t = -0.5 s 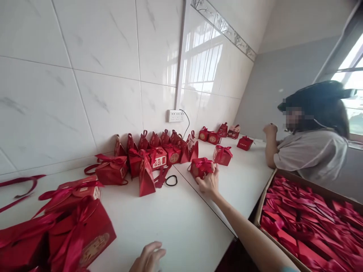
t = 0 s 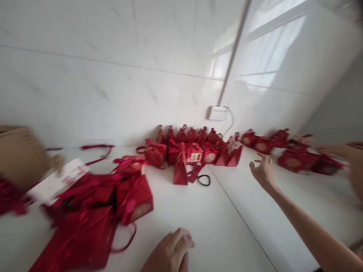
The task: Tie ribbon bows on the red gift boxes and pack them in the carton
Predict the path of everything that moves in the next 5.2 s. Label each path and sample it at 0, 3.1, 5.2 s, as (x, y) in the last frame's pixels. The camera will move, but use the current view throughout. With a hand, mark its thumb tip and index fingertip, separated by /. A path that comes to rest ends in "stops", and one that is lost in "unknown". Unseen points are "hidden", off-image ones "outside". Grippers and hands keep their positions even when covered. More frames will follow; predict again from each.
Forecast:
red gift box with white label and ribbon: (130, 168) (130, 168) (168, 213)
red hexagonal box with gold lettering and bow: (79, 238) hidden (296, 167)
left hand: (182, 253)/(193, 250) (165, 214)/(168, 196) (164, 225)/(154, 187)

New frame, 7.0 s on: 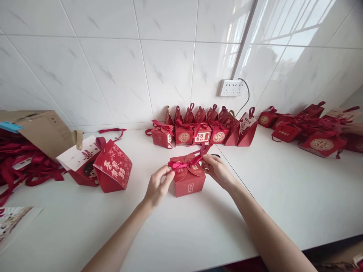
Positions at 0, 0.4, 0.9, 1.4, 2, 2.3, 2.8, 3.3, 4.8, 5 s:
red gift box with white label and ribbon: (188, 176) (188, 175) (190, 176) (190, 177) (189, 176) (189, 178) (181, 177) (181, 175) hidden (161, 196)
left hand: (173, 170)/(169, 180) (139, 160)/(135, 169) (152, 158)/(145, 175) (169, 172)/(167, 185) (172, 168)/(165, 177) (168, 170)/(161, 182) (158, 190)/(152, 191) (157, 181)/(152, 190) unknown
right hand: (201, 155)/(207, 164) (231, 148)/(236, 157) (213, 153)/(220, 166) unknown

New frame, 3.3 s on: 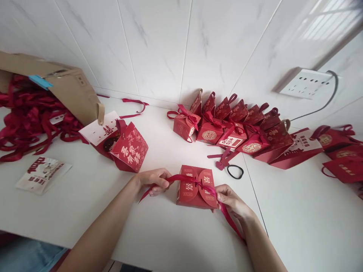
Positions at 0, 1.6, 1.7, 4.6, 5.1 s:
red gift box with white label and ribbon: (196, 187) hidden (171, 220) (199, 215) (199, 215)
right hand: (216, 196)/(216, 208) (234, 265)/(227, 253) (233, 263)/(227, 252) unknown

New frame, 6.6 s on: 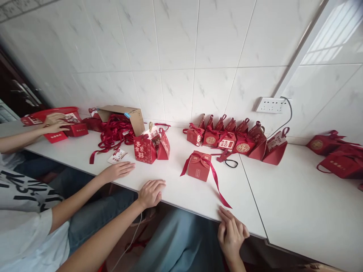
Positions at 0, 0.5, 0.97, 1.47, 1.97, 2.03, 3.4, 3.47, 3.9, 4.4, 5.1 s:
left hand: (161, 191)/(166, 187) (160, 192)/(165, 188) (157, 191)/(162, 188) (157, 190)/(162, 187) (156, 190)/(161, 188) (156, 190)/(161, 187) (156, 188)/(162, 185) (156, 188)/(162, 185) (158, 188)/(163, 187) (159, 185)/(164, 183) (192, 152)/(195, 148)

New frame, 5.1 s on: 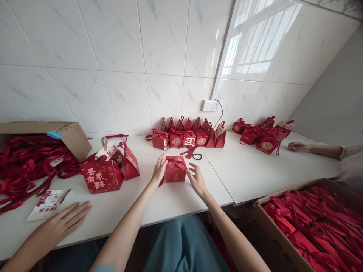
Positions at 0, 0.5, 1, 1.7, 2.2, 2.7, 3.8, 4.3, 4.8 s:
red gift box with white label and ribbon: (175, 170) (181, 191) (180, 194) (180, 195) (179, 196) stops
left hand: (165, 160)/(167, 155) (169, 191)/(166, 195) (88, 217)/(101, 212) (74, 225)/(92, 216) (154, 199)/(150, 207) (149, 179)/(147, 188) (153, 182)/(151, 189) (172, 203)/(165, 209) (166, 198)/(159, 203)
right hand: (187, 171)/(187, 165) (189, 183)/(191, 178) (193, 184)/(200, 194) (194, 188)/(200, 196) (199, 188)/(206, 197) (209, 173)/(208, 180) (201, 181)/(201, 185) (191, 192)/(196, 197) (191, 192)/(196, 196)

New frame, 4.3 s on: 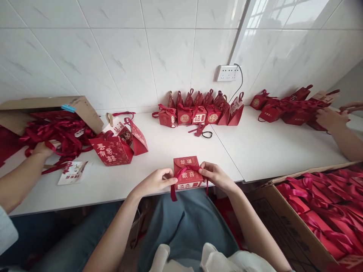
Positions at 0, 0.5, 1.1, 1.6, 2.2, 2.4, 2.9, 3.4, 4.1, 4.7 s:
left hand: (179, 178)/(172, 183) (173, 174)/(166, 177) (173, 167)/(172, 171) (176, 170)/(174, 171) (176, 165)/(178, 167) (178, 164)/(181, 166) (185, 159)/(188, 162) (181, 163)/(182, 164) (185, 163)/(188, 164) (189, 159)/(190, 161)
right hand: (198, 169)/(203, 173) (199, 168)/(203, 173) (187, 165)/(185, 169) (187, 163)/(180, 162) (188, 162)/(183, 161) (187, 162)/(187, 159) (187, 165)/(188, 163) (187, 165)/(190, 165) (191, 162)/(190, 164) (195, 162)/(193, 164)

